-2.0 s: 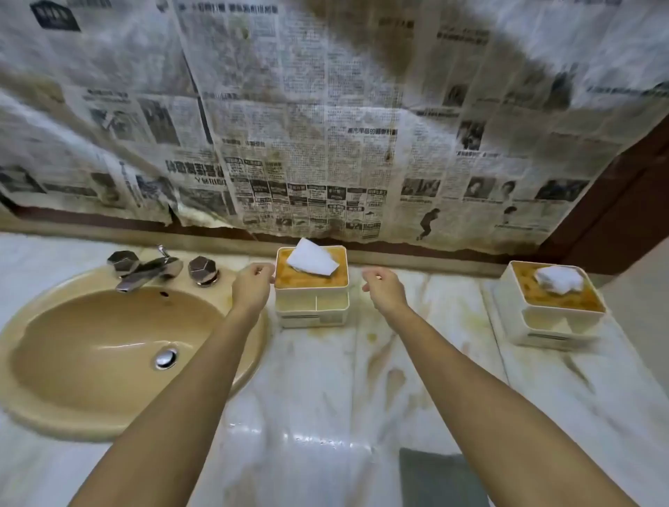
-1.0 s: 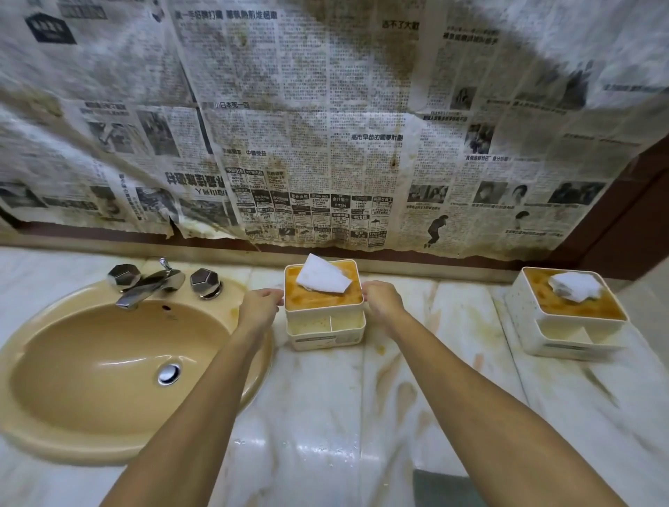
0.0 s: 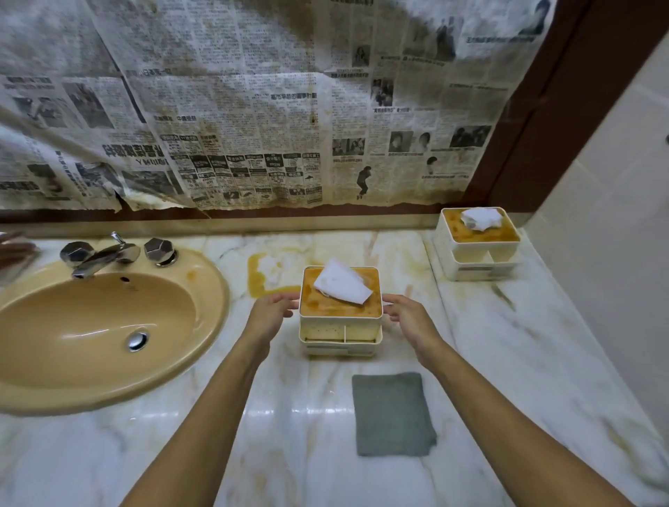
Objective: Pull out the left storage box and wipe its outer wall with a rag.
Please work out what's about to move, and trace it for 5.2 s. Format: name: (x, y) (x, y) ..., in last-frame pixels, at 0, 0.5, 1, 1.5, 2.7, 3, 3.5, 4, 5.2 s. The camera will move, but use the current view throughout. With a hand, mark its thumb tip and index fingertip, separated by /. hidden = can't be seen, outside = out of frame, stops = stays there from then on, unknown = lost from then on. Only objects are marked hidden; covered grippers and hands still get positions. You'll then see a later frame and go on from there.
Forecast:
gray-green rag: (392, 414) (392, 414) (383, 414) (417, 348) (385, 335) (360, 346) (346, 355) (350, 346) (350, 336)
left hand: (291, 303)/(302, 296) (291, 306)/(293, 296) (326, 300)/(303, 283) (383, 295)/(315, 259) (349, 314)/(307, 279) (338, 310)/(304, 286) (331, 305)/(304, 286) (325, 298)/(305, 288) (335, 309)/(302, 287)
right hand: (392, 309)/(376, 297) (392, 309)/(382, 298) (381, 394)/(390, 376) (431, 339)/(430, 323) (409, 335)/(397, 327) (377, 342)/(370, 333) (354, 329)/(365, 315) (359, 331)/(376, 316) (363, 334)/(372, 308)

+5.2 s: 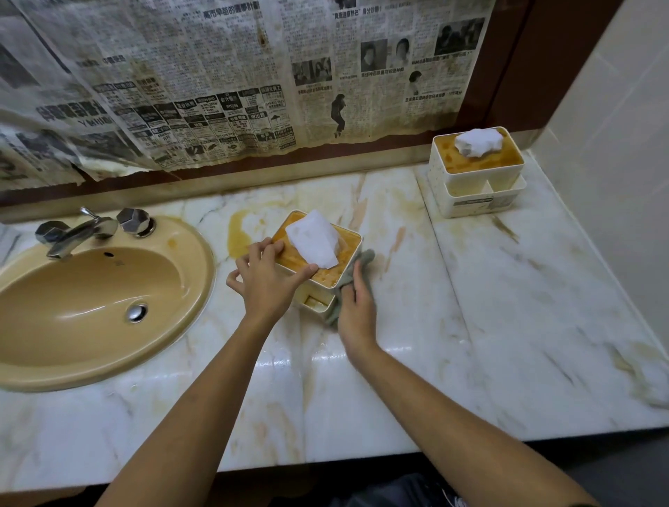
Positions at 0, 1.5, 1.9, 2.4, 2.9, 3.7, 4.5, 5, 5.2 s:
cream tissue storage box with wooden lid: (315, 263) (318, 265) (327, 272) (329, 269) stops
gray-green rag: (345, 287) (404, 251) (411, 262) (404, 271) (402, 283) (365, 251) (340, 319) (349, 313) (364, 306)
left hand: (316, 263)/(282, 243) (354, 254)/(290, 199) (347, 288)/(331, 198) (366, 251)/(296, 209) (359, 281)/(305, 219) (342, 277)/(296, 238) stops
right hand: (350, 286)/(358, 257) (421, 239)/(407, 228) (426, 249)/(411, 239) (418, 259)/(402, 249) (417, 270)/(402, 256) (368, 252)/(370, 228) (349, 306)/(353, 279) (355, 292)/(352, 274) (378, 286)/(366, 279)

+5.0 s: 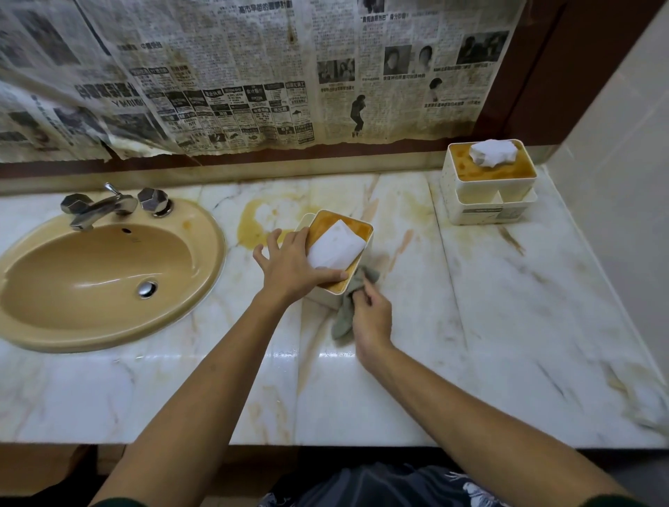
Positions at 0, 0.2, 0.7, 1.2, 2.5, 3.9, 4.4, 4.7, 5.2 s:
gray-green rag: (349, 306) (364, 300) (418, 272) (411, 264) (388, 294) (370, 259) (370, 257) (369, 292) (386, 273)
left hand: (347, 271)/(307, 230) (347, 270)/(308, 227) (375, 256)/(317, 199) (333, 297)/(348, 211) (342, 271)/(284, 230) (345, 279)/(284, 224) stops
right hand: (357, 287)/(356, 269) (379, 283)/(369, 274) (437, 256)/(426, 242) (427, 248)/(413, 235) (402, 279)/(390, 269) (377, 250)/(380, 230) (372, 249)/(375, 233) (386, 281)/(373, 271) (389, 255)/(384, 257)

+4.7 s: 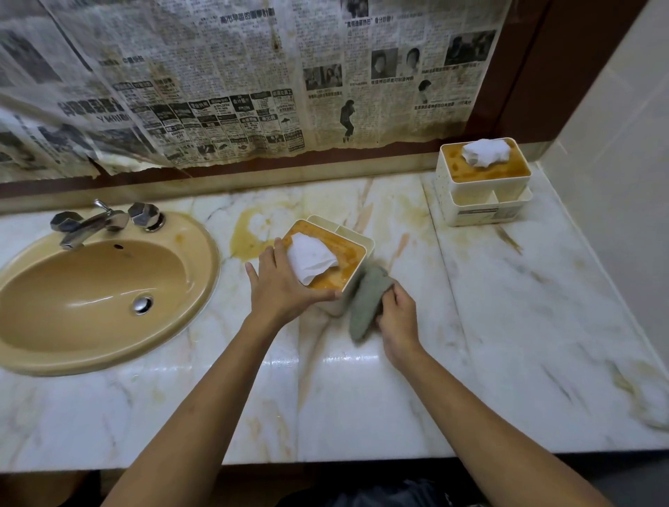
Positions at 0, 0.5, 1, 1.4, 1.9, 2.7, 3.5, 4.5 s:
gray-green rag: (367, 300) (384, 281) (370, 293) (411, 293) (395, 312) (410, 293) (389, 301) (374, 256)
left hand: (341, 290)/(277, 236) (341, 290)/(278, 237) (339, 291)/(279, 232) (337, 295)/(297, 218) (338, 302)/(308, 213) (350, 242)/(287, 207) (352, 279)/(303, 213) (349, 278)/(299, 215)
right hand: (383, 288)/(370, 279) (385, 262)/(380, 264) (383, 282)/(375, 278) (422, 267)/(412, 269) (386, 318)/(389, 291) (412, 281)/(409, 269) (390, 294)/(388, 278) (378, 263)/(384, 241)

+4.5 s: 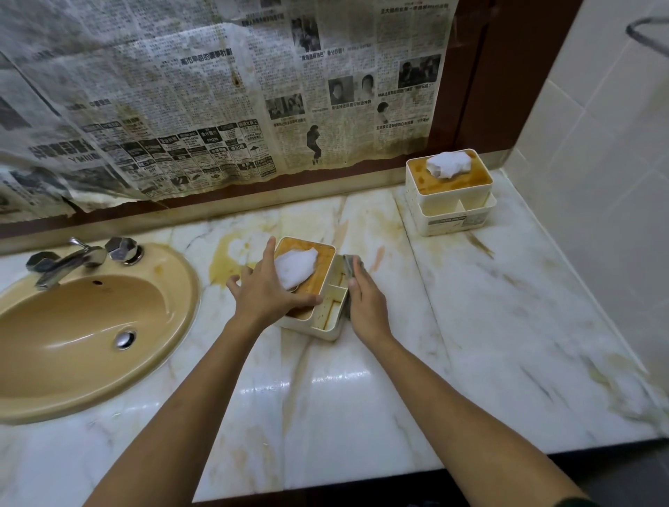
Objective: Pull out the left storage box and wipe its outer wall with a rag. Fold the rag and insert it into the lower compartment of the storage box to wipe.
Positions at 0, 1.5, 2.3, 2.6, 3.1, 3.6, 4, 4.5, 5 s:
cream tissue storage box with wooden lid: (310, 287) (308, 288) (312, 289) (317, 282) (295, 302) stops
gray-green rag: (349, 272) (378, 293) (385, 294) (376, 287) (338, 237) (341, 266) (331, 258) (330, 276) (323, 283)
left hand: (324, 296)/(271, 237) (321, 295)/(270, 242) (306, 306)/(259, 238) (302, 296)/(267, 236) (325, 245)/(319, 204) (315, 274)/(315, 245) (271, 225)/(304, 235) (301, 260)/(306, 251) (302, 259)/(323, 264)
right hand: (354, 279)/(358, 256) (394, 272)/(381, 267) (396, 269)/(383, 266) (375, 269)/(370, 264) (344, 208)/(337, 210) (366, 221)/(353, 230) (372, 215)/(349, 224) (340, 260)/(339, 237) (337, 254)/(328, 247)

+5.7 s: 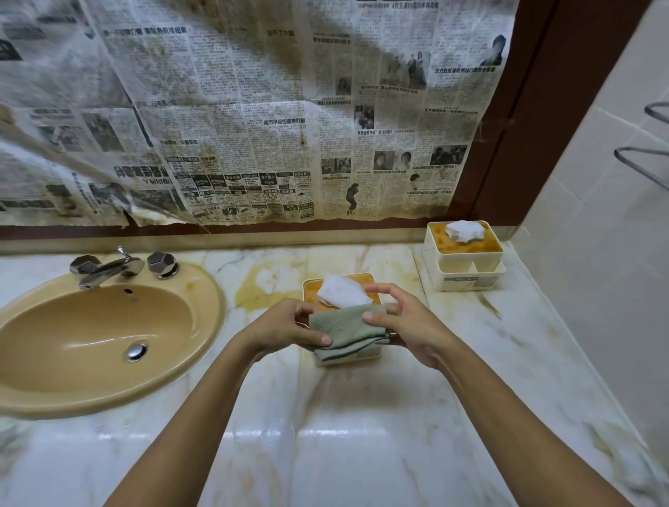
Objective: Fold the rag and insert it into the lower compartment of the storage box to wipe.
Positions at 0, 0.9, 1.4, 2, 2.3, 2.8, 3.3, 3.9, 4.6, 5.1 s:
cream tissue storage box with wooden lid: (342, 314) (342, 314) (331, 307) (329, 306) (329, 305) (330, 305) (329, 303) (332, 302) (337, 310) (341, 308)
gray-green rag: (347, 331) (328, 338) (319, 340) (326, 340) (324, 342) (330, 338) (332, 336) (328, 340) (371, 331) (360, 336)
left hand: (329, 344)/(327, 333) (302, 318)/(303, 310) (305, 319)/(304, 309) (306, 319)/(304, 312) (306, 319)/(303, 313) (306, 320)/(303, 316) (308, 319)/(302, 295) (308, 317)/(303, 292) stops
right hand: (362, 320)/(362, 292) (329, 343)/(325, 336) (326, 346)/(313, 335) (336, 337)/(334, 334) (330, 337)/(331, 340) (351, 335)/(346, 330) (351, 329)/(348, 322) (336, 338)/(334, 337) (394, 314)/(389, 306) (367, 338)/(360, 336)

